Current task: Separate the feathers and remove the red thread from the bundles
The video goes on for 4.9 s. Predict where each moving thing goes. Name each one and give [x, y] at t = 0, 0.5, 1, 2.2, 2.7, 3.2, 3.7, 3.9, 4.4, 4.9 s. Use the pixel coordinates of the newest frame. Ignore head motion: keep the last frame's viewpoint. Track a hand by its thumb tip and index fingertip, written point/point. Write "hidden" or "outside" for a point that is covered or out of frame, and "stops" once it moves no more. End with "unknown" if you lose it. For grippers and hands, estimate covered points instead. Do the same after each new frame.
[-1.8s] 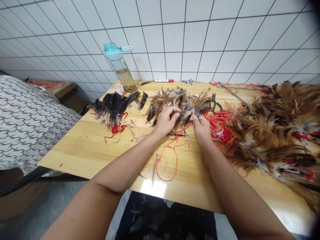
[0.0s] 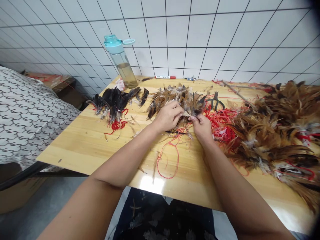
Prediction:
small bunch of brown feathers: [196, 107] [192, 107] [190, 106] [189, 105] [208, 101] [201, 103] [195, 104] [190, 106] stops
left hand: [182, 113]/[183, 115] [181, 110]/[184, 109] [188, 115]/[187, 121] [186, 112]/[185, 113] [174, 113]/[179, 116] [184, 121]/[181, 120] [184, 118]/[183, 120] stops
right hand: [191, 117]/[189, 120] [187, 119]/[187, 123] [187, 118]/[186, 123] [187, 115]/[188, 120] [201, 109]/[202, 115] unknown

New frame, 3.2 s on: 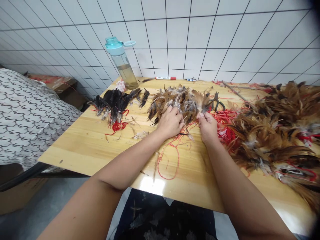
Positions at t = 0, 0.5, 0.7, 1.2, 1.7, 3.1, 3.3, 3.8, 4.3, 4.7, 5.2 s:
small bunch of brown feathers: [201, 104] [195, 105] [190, 107] [189, 107] [189, 107] [189, 107] [189, 108] [198, 104] [202, 103] [194, 105] [195, 106]
left hand: [185, 122]/[182, 121] [184, 118]/[183, 120] [184, 118]/[182, 120] [184, 119]/[182, 120] [184, 119]/[182, 120] [184, 119]/[182, 120] [184, 120]/[182, 121] [175, 115]/[178, 113] [171, 107]/[179, 104] [175, 109]/[178, 109] [183, 109]/[179, 109]

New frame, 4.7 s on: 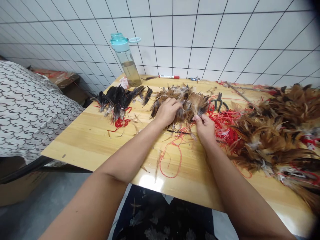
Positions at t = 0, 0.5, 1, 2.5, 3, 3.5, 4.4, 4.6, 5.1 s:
small bunch of brown feathers: [198, 105] [199, 105] [194, 108] hidden [207, 102] [202, 103] [192, 106] [195, 105] [203, 101]
gray-brown feather: hidden [182, 99] [186, 108] hidden hidden hidden hidden hidden hidden
black feather: hidden hidden hidden [149, 91] [119, 96] [133, 93] hidden hidden hidden
left hand: [178, 108]/[182, 108] [188, 107]/[183, 108] [189, 116]/[187, 114] [150, 82]/[150, 85] [111, 95]/[111, 97] [136, 102]/[138, 89] [132, 79]/[133, 88] [131, 90]/[132, 89] [172, 103]/[178, 104]
right hand: [196, 116]/[193, 120] [196, 115]/[193, 120] [188, 119]/[189, 123] unknown

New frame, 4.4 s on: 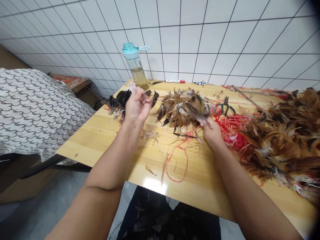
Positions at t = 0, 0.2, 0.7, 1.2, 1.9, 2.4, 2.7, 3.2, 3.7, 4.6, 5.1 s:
small bunch of brown feathers: [198, 110] [202, 109] [210, 106] [207, 107] [195, 112] [195, 112] [195, 112] [191, 114] [190, 115] [196, 111] [211, 107]
left hand: [142, 84]/[142, 93] [140, 94]/[141, 94] [179, 107]/[184, 108] [178, 105]/[180, 106] [190, 120]/[187, 119] [190, 121]/[189, 120] [191, 123]/[187, 120] [194, 126]/[190, 124] [193, 126]/[188, 126] [188, 118]/[187, 116] [188, 116]/[190, 114]

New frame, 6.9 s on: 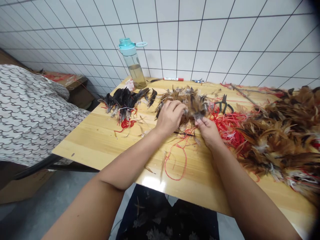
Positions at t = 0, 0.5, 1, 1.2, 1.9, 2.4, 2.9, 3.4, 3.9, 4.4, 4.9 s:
small bunch of brown feathers: [198, 108] [201, 107] [205, 106] [200, 107] [198, 109] stops
left hand: [182, 112]/[185, 109] [187, 107]/[194, 104] [185, 106]/[186, 105] [190, 111]/[185, 109] [192, 120]/[193, 123] [195, 118]/[191, 120] [192, 114]/[189, 112] [195, 115]/[191, 118] [194, 118]/[191, 117] [192, 116]/[191, 120] [191, 117]/[190, 120]

